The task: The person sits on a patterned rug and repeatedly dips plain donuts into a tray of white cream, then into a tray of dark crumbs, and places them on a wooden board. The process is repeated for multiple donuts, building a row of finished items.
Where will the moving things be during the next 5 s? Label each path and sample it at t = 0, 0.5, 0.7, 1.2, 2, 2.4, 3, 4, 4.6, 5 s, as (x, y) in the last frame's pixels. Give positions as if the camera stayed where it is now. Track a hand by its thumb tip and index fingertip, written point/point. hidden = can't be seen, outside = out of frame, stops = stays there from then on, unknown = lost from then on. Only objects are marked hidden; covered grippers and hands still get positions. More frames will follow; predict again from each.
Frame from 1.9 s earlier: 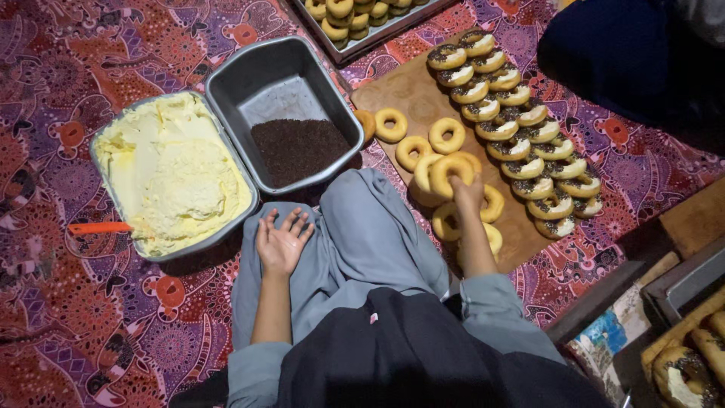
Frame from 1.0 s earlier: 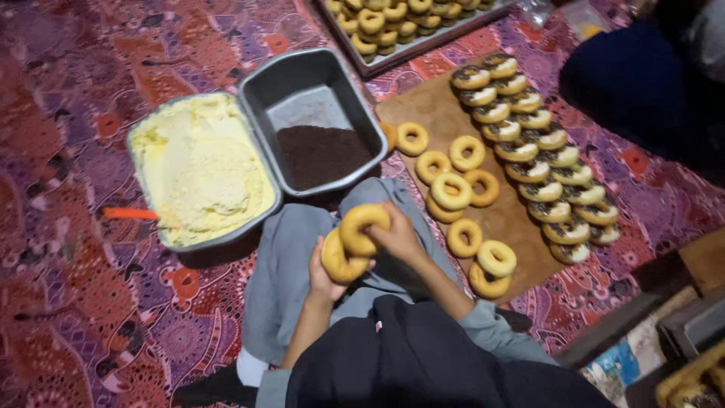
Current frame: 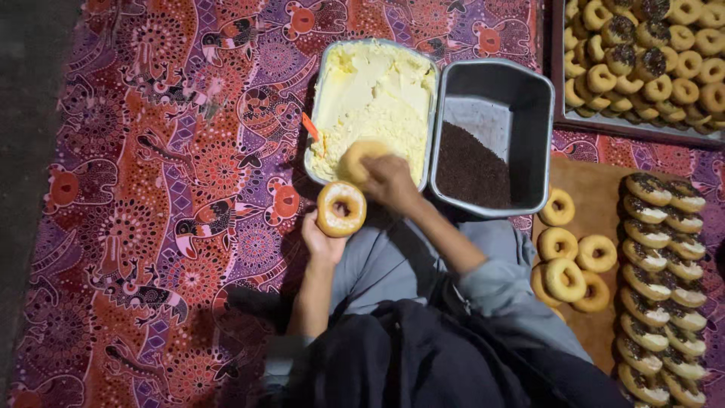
golden ring donut: (365, 162) (388, 149) (346, 215) (416, 215) (457, 178) (485, 188) (616, 407) (595, 398) stops
golden brown ring donut: (341, 209) (343, 210) (334, 203) (398, 214) (413, 234) (408, 238) (407, 231) (472, 172) (487, 197) (594, 315)
left hand: (313, 209)/(330, 196) (315, 210)/(334, 196) (314, 204)/(340, 193) (389, 223)/(389, 199) (386, 222)/(409, 218) (384, 227)/(409, 222) (387, 220)/(409, 215) (398, 223)/(412, 226) (463, 225)/(451, 191) (477, 198)/(482, 180)
right hand: (364, 182)/(365, 159) (375, 173)/(375, 153) (372, 239)/(357, 223) (420, 224)/(420, 213) (459, 177)/(460, 163) (507, 189)/(494, 174) outside/(636, 407) (480, 172)/(473, 169) (510, 192)/(496, 186) (612, 335)/(619, 323)

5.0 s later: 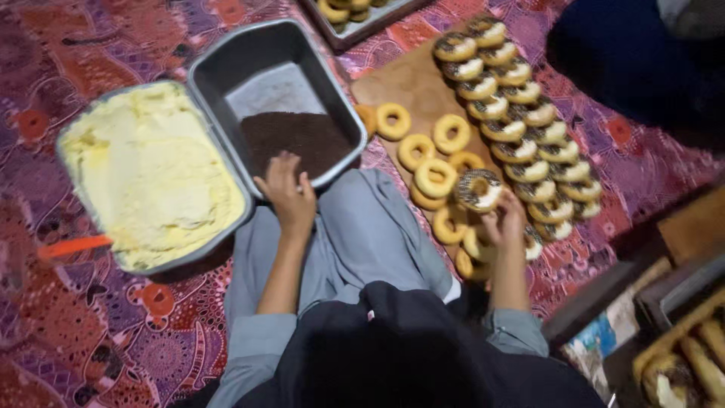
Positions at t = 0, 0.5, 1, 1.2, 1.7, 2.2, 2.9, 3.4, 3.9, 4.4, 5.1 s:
golden brown ring donut: (479, 190) (525, 229) (520, 235) stops
pale yellow ring donut: (435, 178) (435, 178) (437, 175) (472, 157) (322, 222) (193, 294) (188, 297) (192, 290) (216, 269) (283, 248) (270, 247)
golden brown ring donut: (467, 165) (467, 165) (467, 165) (439, 176) (356, 208) (169, 200) (164, 280) (178, 214) (204, 246) (291, 167) (433, 184)
left hand: (307, 173)/(295, 157) (309, 208)/(294, 190) (311, 211)/(296, 193) (294, 214)/(278, 200) (321, 223)/(313, 210) (171, 305)/(184, 278) (165, 298)/(177, 273) (163, 308)/(175, 279) (189, 277)/(203, 249) (257, 252)/(270, 234) (242, 251)/(260, 235)
right hand: (500, 197)/(500, 183) (543, 227)/(546, 221) (439, 178)/(457, 170) (466, 157)/(480, 158) (365, 184)/(353, 189) (177, 224)/(165, 211) (190, 279)/(164, 278) (185, 244)/(173, 226) (222, 276)/(195, 240) (296, 170)/(288, 161) (457, 191)/(451, 175)

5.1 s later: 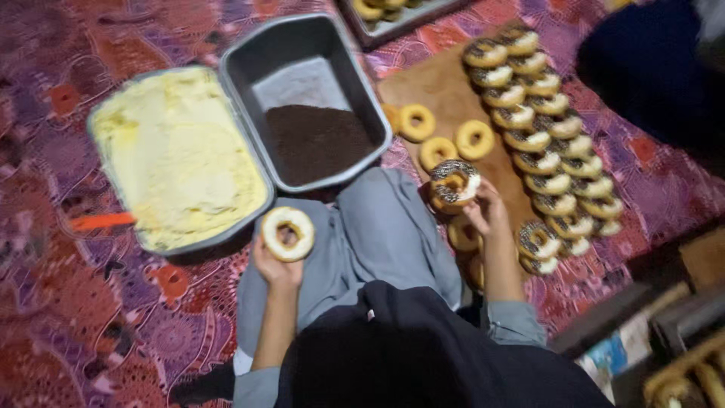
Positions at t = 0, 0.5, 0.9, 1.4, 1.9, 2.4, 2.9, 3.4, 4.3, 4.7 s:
pale yellow ring donut: (288, 233) (326, 225) (371, 247) (347, 139) (318, 154) (444, 186) (508, 200) stops
golden brown ring donut: (454, 182) (520, 217) (516, 222) stops
yellow ring donut: (475, 139) (475, 139) (475, 139) (475, 139) (475, 139) (475, 139) (475, 139) (475, 139) (475, 139) (428, 98)
left hand: (259, 236)/(278, 221) (301, 228)/(322, 217) (353, 231)/(362, 224) (278, 236)/(299, 226) (280, 234)/(303, 223) (273, 230)/(301, 220) (278, 231)/(309, 221) (280, 231)/(309, 219) (278, 225)/(308, 214) (275, 220)/(306, 208)
right hand: (478, 191)/(473, 175) (544, 218)/(552, 209) (416, 220)/(397, 217) (362, 127)/(354, 125) (319, 153)/(317, 145) (471, 189)/(465, 173) (530, 202)/(534, 199) (506, 239)/(546, 208) (493, 172)/(525, 162) (437, 100)/(446, 98)

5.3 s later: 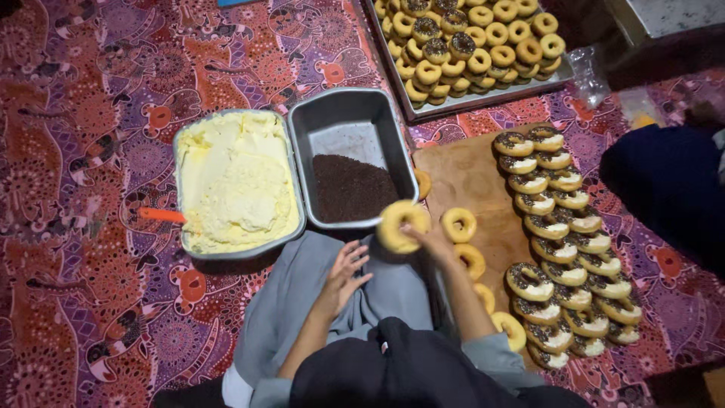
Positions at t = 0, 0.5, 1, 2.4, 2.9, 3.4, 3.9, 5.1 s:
yellow ring donut: (402, 227) (254, 287) (207, 285) (237, 244) (227, 283) (317, 203) (346, 211) (513, 276)
yellow ring donut: (415, 221) (246, 292) (218, 292) (225, 287) (226, 282) (264, 276) (310, 290) (339, 291)
left hand: (348, 268)/(355, 247) (224, 293)/(242, 275) (193, 288)/(215, 268) (189, 291)/(211, 266) (200, 285)/(225, 263) (231, 278)/(255, 260) (282, 284)/(306, 274) (318, 274)/(340, 266)
right hand: (404, 230)/(407, 219) (264, 307)/(257, 286) (223, 291)/(210, 277) (245, 272)/(230, 255) (246, 294)/(229, 280) (327, 205)/(320, 195) (351, 210)/(348, 205) (365, 281)/(348, 278)

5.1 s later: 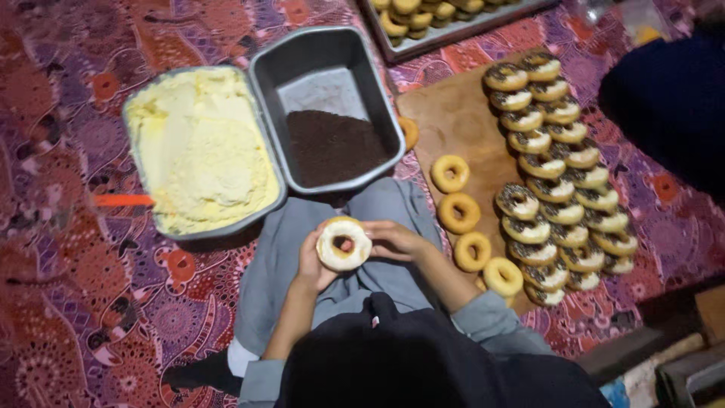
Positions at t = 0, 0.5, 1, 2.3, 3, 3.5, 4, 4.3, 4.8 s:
yellow ring donut: (343, 244) (347, 158) (403, 172) (501, 189) stops
golden ring donut: (450, 173) (450, 173) (450, 173) (412, 124) (303, 273) (215, 232) (172, 224) (177, 256) (200, 260)
dark golden ring donut: (408, 133) (408, 133) (408, 133) hidden (305, 246) (254, 262) (237, 241) (234, 254) (236, 252)
left hand: (320, 229)/(341, 218) (282, 235)/(299, 224) (272, 235)/(293, 223) (273, 230)/(297, 217) (277, 238)/(286, 219) (209, 282)/(232, 254) (194, 260)/(216, 231) (194, 262)/(216, 234) (199, 264)/(219, 236)
right hand: (370, 231)/(351, 229) (341, 159)/(344, 151) (426, 164)/(410, 159) (410, 127)/(419, 128) (318, 261)/(298, 239) (244, 232)/(235, 212) (215, 228)/(199, 218) (223, 244)/(204, 234) (246, 257)/(223, 248)

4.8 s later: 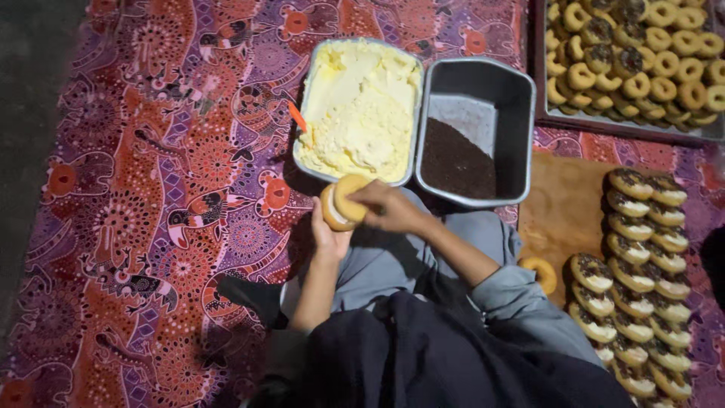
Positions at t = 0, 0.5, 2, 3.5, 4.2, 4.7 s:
golden ring donut: (353, 197) (388, 207) (446, 179) (591, 250) stops
dark golden ring donut: (335, 209) (359, 200) (397, 239) (421, 239) (468, 195) (570, 228)
left hand: (312, 202)/(336, 188) (350, 208)/(360, 195) (383, 221)/(405, 219) (414, 216)/(433, 224) (390, 213)/(406, 212) (398, 204)/(417, 205)
right hand: (366, 216)/(354, 198) (382, 219)/(388, 195) (445, 189)/(442, 180) (461, 220)/(444, 215) (491, 182)/(485, 178) (600, 236)/(607, 231)

